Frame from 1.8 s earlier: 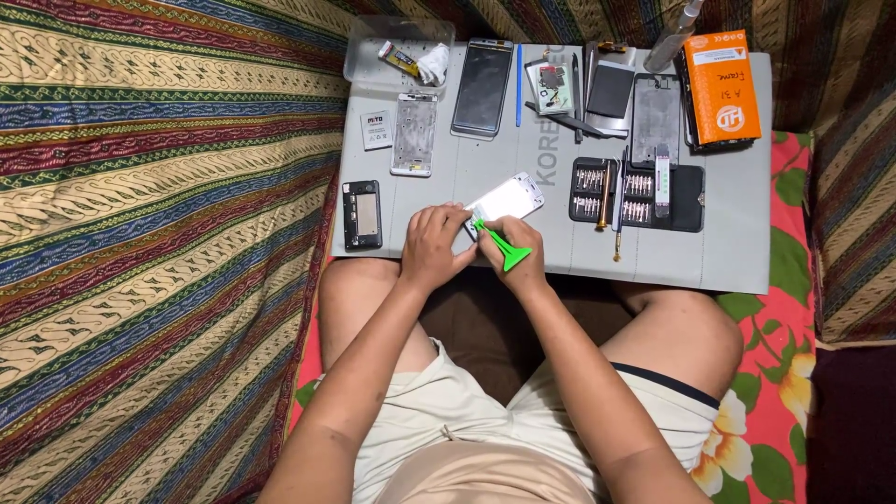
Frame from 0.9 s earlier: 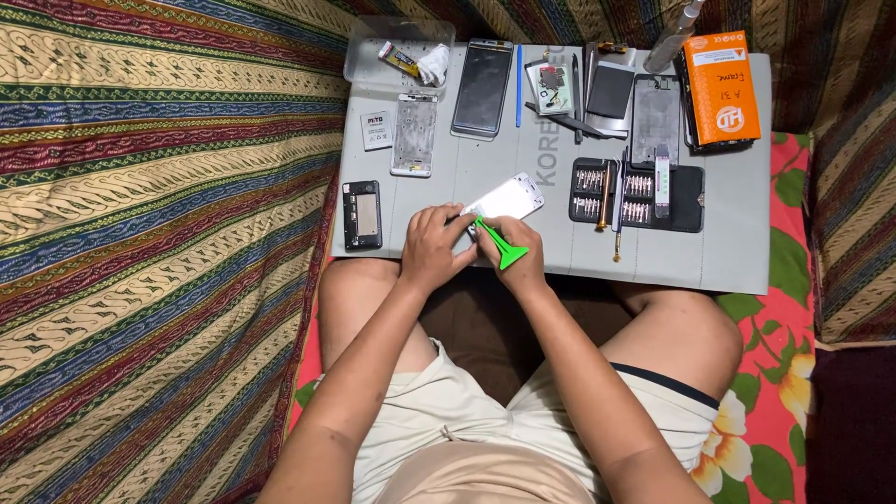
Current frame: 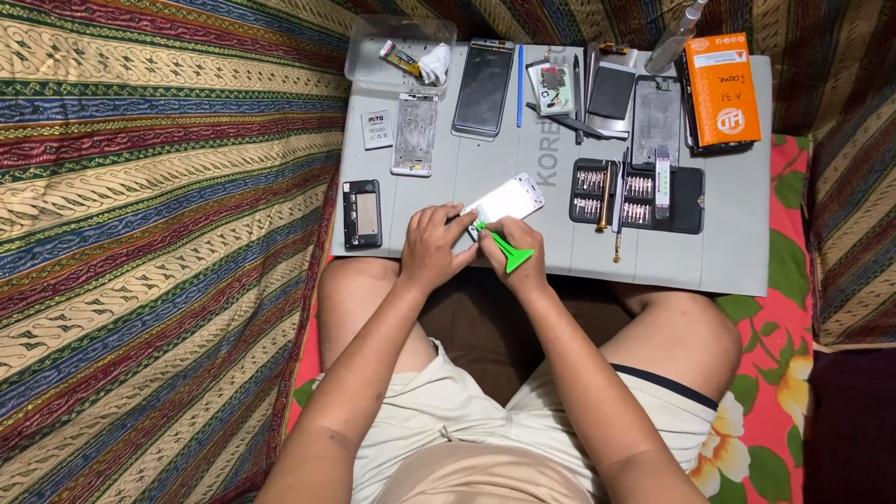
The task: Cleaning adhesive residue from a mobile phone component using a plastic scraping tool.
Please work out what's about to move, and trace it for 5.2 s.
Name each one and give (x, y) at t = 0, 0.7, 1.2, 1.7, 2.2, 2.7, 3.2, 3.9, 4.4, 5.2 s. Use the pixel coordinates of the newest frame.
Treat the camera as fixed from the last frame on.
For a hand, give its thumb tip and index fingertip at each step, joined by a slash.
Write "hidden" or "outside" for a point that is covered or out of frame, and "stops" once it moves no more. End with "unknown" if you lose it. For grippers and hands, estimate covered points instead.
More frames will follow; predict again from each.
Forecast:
green plastic scraper: (501, 245) (516, 243) (510, 221) (510, 230) (487, 239) (486, 241) (496, 256) (490, 245) (488, 245) (493, 259)
right hand: (483, 233)/(487, 231) (489, 227)/(490, 234) (505, 233)/(508, 227) (499, 230)/(526, 205) (485, 244)/(488, 244) (499, 256)/(485, 231) (514, 263)/(495, 243) (509, 258)/(489, 234) (502, 256)/(485, 229) (508, 271)/(491, 243)

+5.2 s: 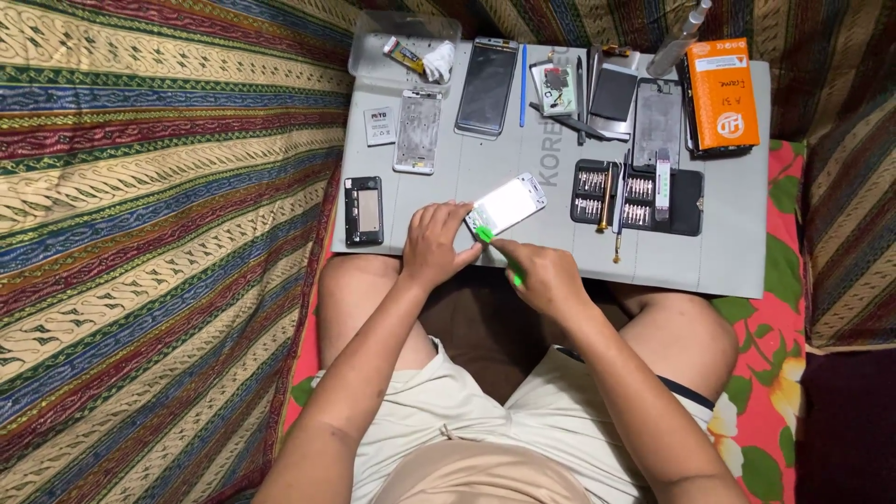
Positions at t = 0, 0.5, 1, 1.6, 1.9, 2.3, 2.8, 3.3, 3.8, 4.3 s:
green plastic scraper: (500, 256) (590, 209) (557, 203) stops
gold precision screwdriver: (605, 197) (605, 197) (605, 197) (605, 197) (601, 197) (613, 195) (629, 191) (627, 188) (618, 192) (619, 190)
right hand: (514, 269)/(497, 240) (565, 228)/(579, 205) (534, 233)/(558, 195) (590, 217)/(586, 207) (604, 219)/(606, 197) (612, 206)/(611, 193) (622, 194)/(624, 191) (606, 221)/(615, 219) (607, 230)/(611, 222) (596, 218)/(606, 213)

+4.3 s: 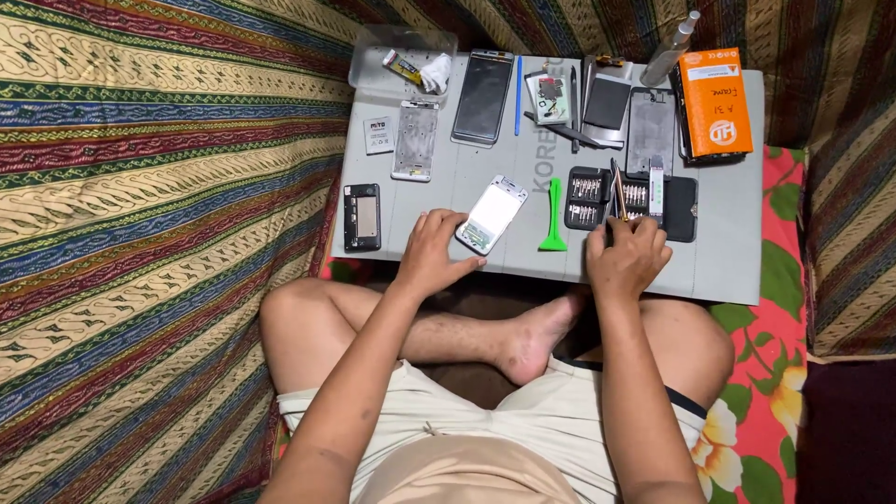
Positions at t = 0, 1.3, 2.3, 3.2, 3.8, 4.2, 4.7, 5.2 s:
metal tweezers: (612, 199) (571, 252) (515, 241) (513, 241) (510, 245) (510, 244) (512, 244) (517, 241)
right hand: (599, 227)/(608, 222) (560, 242)/(570, 245) (500, 241)/(501, 236) stops

